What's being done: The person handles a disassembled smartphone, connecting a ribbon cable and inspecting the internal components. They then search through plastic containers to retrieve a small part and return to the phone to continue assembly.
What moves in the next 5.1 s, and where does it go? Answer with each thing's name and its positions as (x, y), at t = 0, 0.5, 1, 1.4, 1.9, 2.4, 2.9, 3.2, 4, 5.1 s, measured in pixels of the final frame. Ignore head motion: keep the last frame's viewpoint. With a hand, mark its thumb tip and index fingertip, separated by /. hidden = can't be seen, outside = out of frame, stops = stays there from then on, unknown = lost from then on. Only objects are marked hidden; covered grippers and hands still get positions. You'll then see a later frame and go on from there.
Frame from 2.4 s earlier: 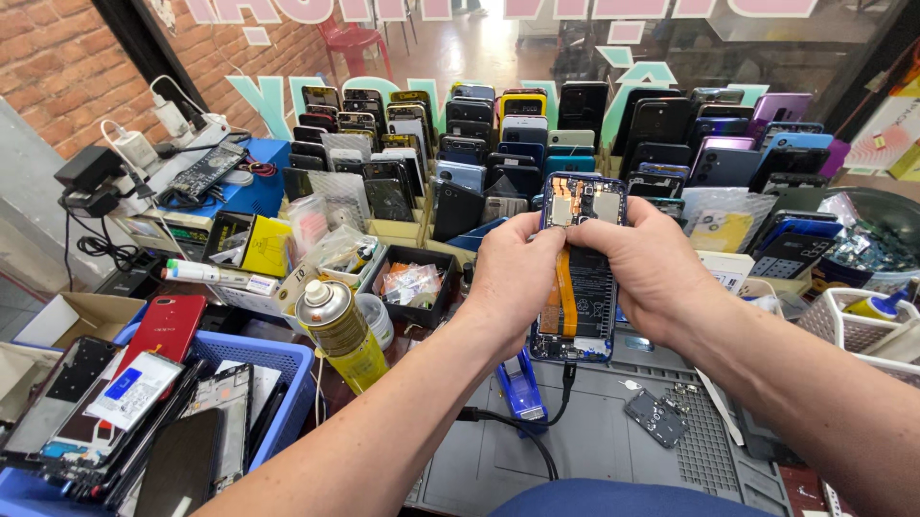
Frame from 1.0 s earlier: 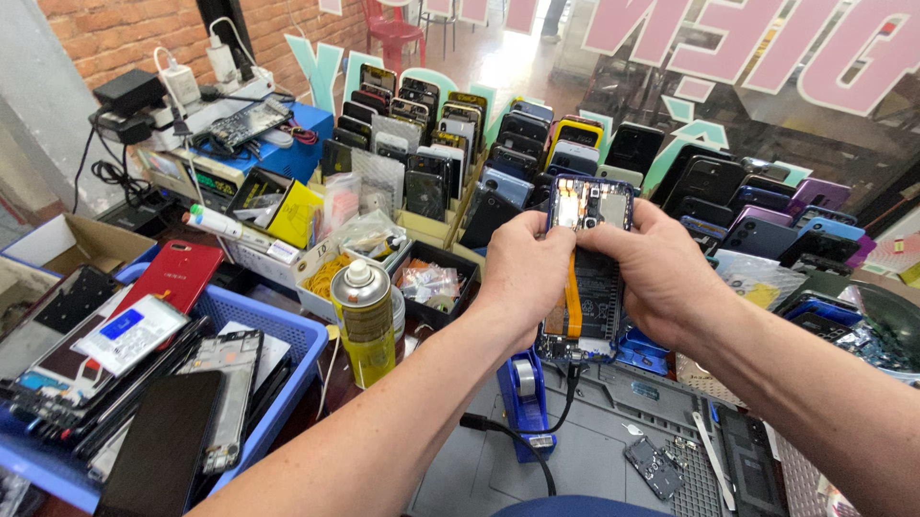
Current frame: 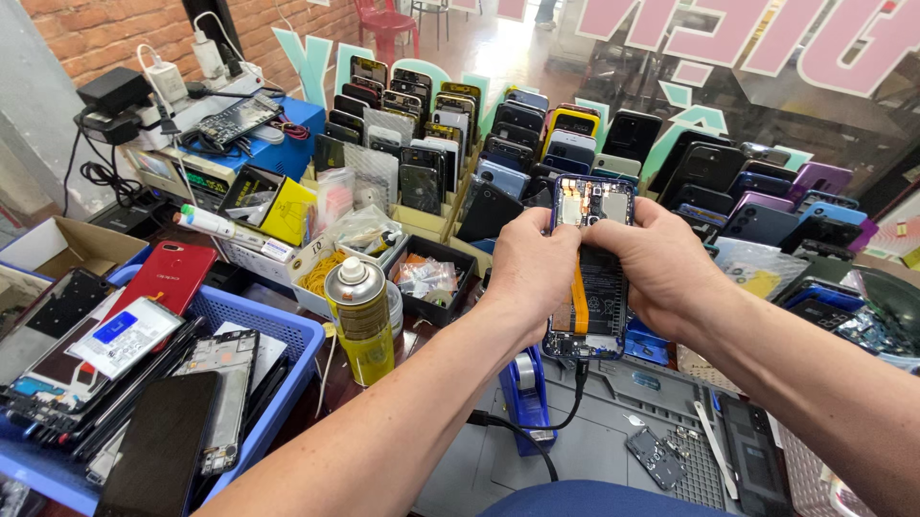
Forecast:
opened blue smartphone: (588, 270) (574, 267) (577, 268) (570, 265) (580, 269) (576, 268) (576, 270) (576, 270) (582, 261) (577, 267)
left hand: (574, 226)/(579, 229) (560, 224)/(563, 226) (561, 226)/(566, 229) (555, 222)/(561, 225) (563, 227)/(568, 229) stops
right hand: (581, 229)/(585, 211) (565, 226)/(568, 208) (568, 228)/(570, 210) (560, 225)/(563, 207) (570, 229)/(572, 209) (567, 228)/(569, 210) (566, 230)/(568, 212) (565, 229)/(567, 211) (574, 221)/(576, 201) (568, 226)/(570, 209)

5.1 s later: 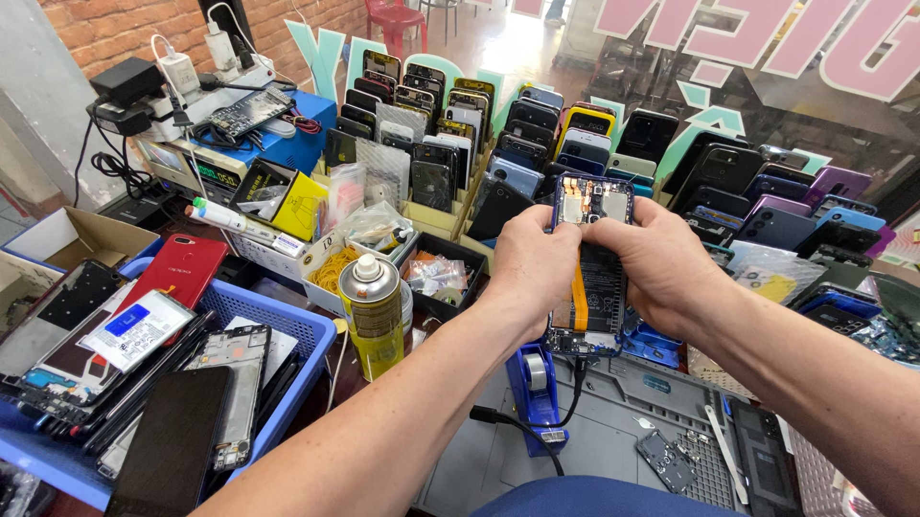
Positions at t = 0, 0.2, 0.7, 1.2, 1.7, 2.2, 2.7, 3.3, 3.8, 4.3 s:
opened blue smartphone: (589, 267) (589, 266) (589, 267) (590, 267) (592, 266) (604, 261) (623, 269) (610, 264) (534, 218) (518, 215)
black charging cable: (542, 425) (542, 425) (542, 425) (542, 425) (542, 425) (542, 425) (542, 425) (542, 425) (547, 382) (538, 376)
left hand: (576, 224)/(580, 227) (575, 222)/(580, 224) (574, 223)/(578, 226) (574, 223)/(581, 232) (576, 228)/(591, 228) (585, 223)/(602, 216) (579, 307)/(601, 299) (576, 306)/(593, 298) (552, 256)/(554, 243) (533, 247)/(537, 236)
right hand: (581, 225)/(584, 208) (580, 225)/(583, 207) (581, 223)/(583, 208) (583, 224)/(583, 209) (595, 220)/(590, 207) (633, 270)/(616, 271) (652, 275)/(638, 280) (640, 271)/(624, 272) (598, 264)/(586, 275) (561, 297)/(556, 306)

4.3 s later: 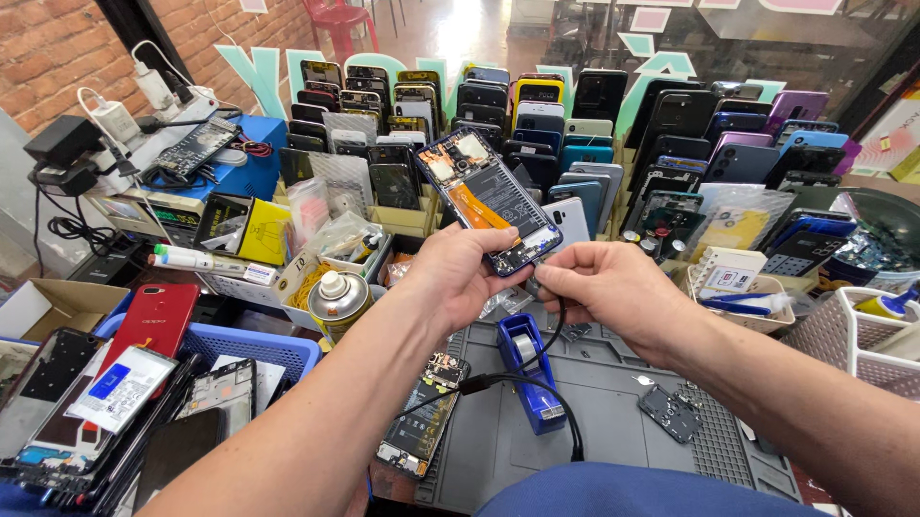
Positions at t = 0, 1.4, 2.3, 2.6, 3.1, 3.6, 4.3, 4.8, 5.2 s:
opened blue smartphone: (489, 201) (498, 232) (479, 196) (486, 183) (486, 180) (477, 187) (504, 200) (509, 218) (601, 262)
black charging cable: (535, 356) (522, 338) (527, 343) (527, 347) (529, 354) (522, 365) (552, 358) (543, 350) (609, 387)
left hand: (509, 230)/(511, 218) (484, 225)/(497, 233) (496, 211)/(501, 211) (509, 214)/(510, 208) (511, 219)/(512, 207) (499, 224)/(501, 210) (523, 233)/(524, 222) (526, 246)/(528, 241) (610, 292)/(610, 288)
right hand: (544, 274)/(542, 284) (537, 245)/(523, 265) (540, 250)/(532, 268) (540, 254)/(533, 273) (540, 253)/(525, 272) (533, 248)/(524, 270) (555, 277)/(552, 287) (588, 272)/(583, 272) (625, 245)/(609, 245)

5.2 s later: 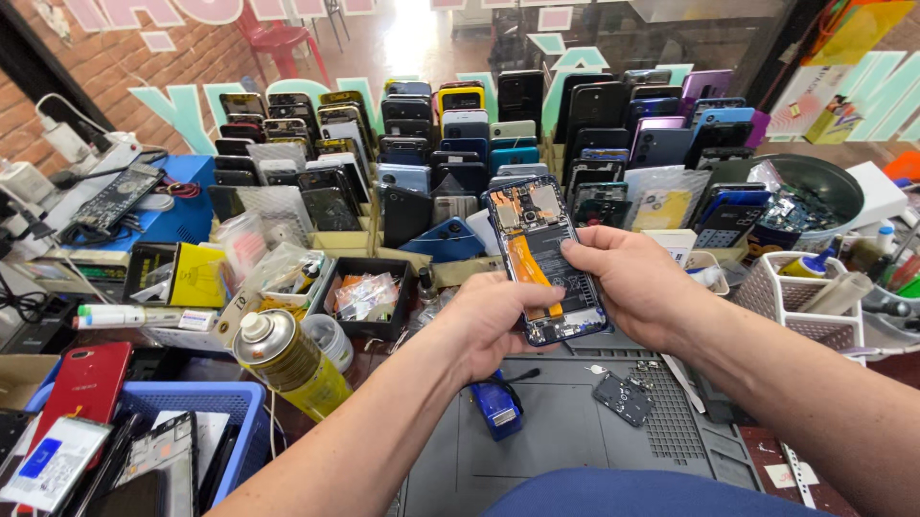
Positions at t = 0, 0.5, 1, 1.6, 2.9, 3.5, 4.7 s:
opened blue smartphone: (546, 260) (574, 280) (552, 279) (596, 394) hidden hidden hidden
open carton with light blue phone cover: hidden hidden hidden hidden outside outside (47, 322)
left hand: (557, 288)/(559, 284) (547, 246)/(554, 230) (522, 243)/(528, 240) (528, 386)/(528, 368) (78, 376)/(87, 374) outside outside
right hand: (567, 240)/(552, 241) (589, 246)/(572, 252) (564, 250)/(547, 256) (599, 370)/(595, 377) (76, 363)/(93, 396) outside/(8, 400) (90, 316)/(106, 306)

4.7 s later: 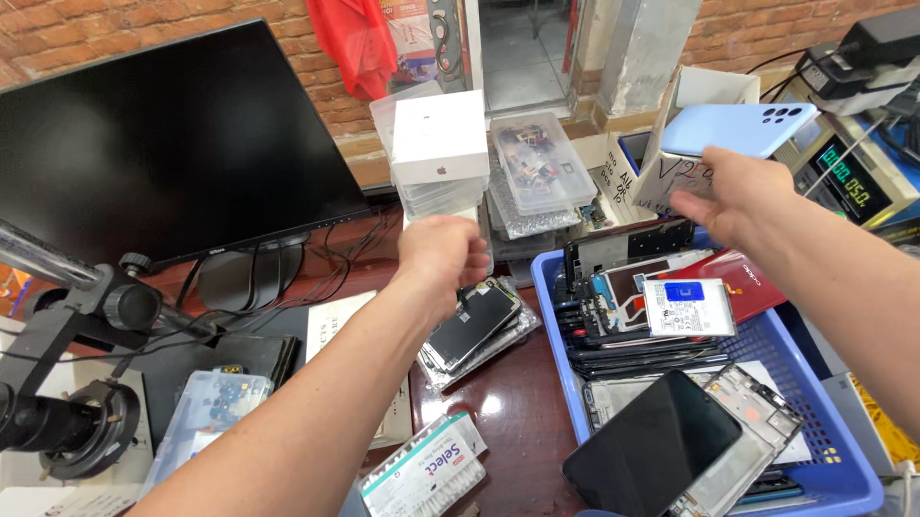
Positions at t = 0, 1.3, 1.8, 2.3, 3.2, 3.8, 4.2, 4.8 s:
stack of clear cases with white Apple box: (438, 151) (568, 126) stops
white Vivo Y36 box: (440, 220) (440, 220) (442, 205) (346, 268) (334, 302) stops
stack of clear parts cases: (450, 257) (450, 257) (450, 257) (450, 257) (462, 223) (467, 232) (493, 301) (480, 322)
clear case with orange flex parts: hidden hidden hidden hidden hidden (424, 212) (451, 216) (415, 147)
left hand: (475, 232)/(479, 228) (523, 124)/(538, 141) (447, 215)/(432, 230) (326, 279)/(342, 288) (475, 234)/(429, 244) (468, 218)/(461, 243) (443, 226)/(450, 245) (400, 165)/(383, 152)
right hand: (705, 154)/(712, 153) (616, 99)/(596, 108) (592, 88)/(613, 115) (595, 95)/(605, 109) (509, 262)/(512, 259) (516, 221)/(494, 249) (520, 282)/(517, 311) (507, 300)/(505, 331)

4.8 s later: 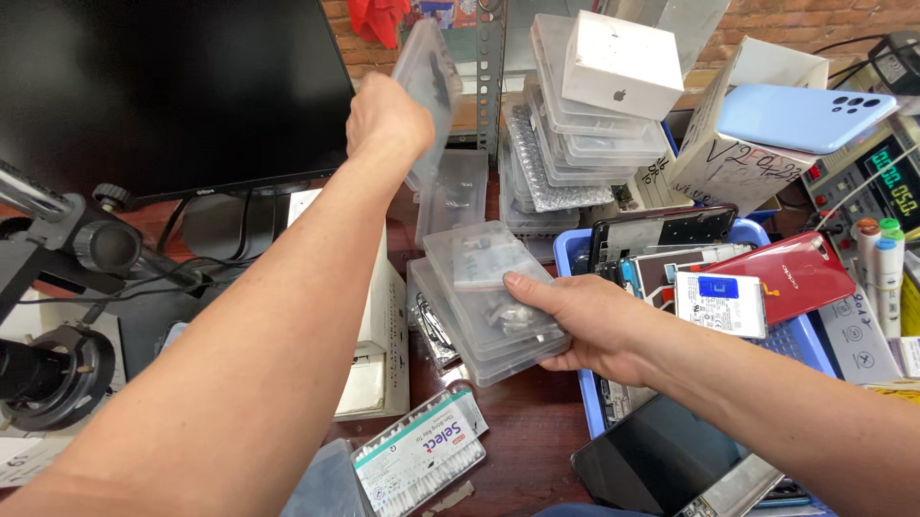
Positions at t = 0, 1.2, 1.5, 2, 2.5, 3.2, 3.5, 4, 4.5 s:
stack of clear cases with white Apple box: (607, 93) (607, 93) (607, 93) (607, 93) (607, 93) (607, 93) (607, 93) (601, 94) (514, 119)
stack of clear parts cases: (489, 299) (517, 212) (494, 202) (455, 180) (423, 128) (462, 166) (452, 166) (464, 208) (464, 208)
clear case with orange flex parts: (428, 101) (420, 194) (431, 219) (464, 192) (502, 160) (528, 175) hidden hidden hidden
left hand: (410, 119)/(392, 101) (387, 176)/(403, 167) (420, 162)/(457, 179) (446, 150)/(457, 159) (387, 116)/(438, 116) (430, 131)/(465, 134) (438, 149)/(421, 116) (525, 65)/(505, 101) (488, 95)/(491, 105)
right hand: (514, 277)/(505, 307) (561, 224)/(527, 230) (541, 210)/(510, 219) (711, 77)/(696, 105) (545, 188)/(518, 197) (547, 204)/(516, 209) (695, 95)/(686, 110) (635, 67)/(615, 90) (552, 111)/(554, 115)

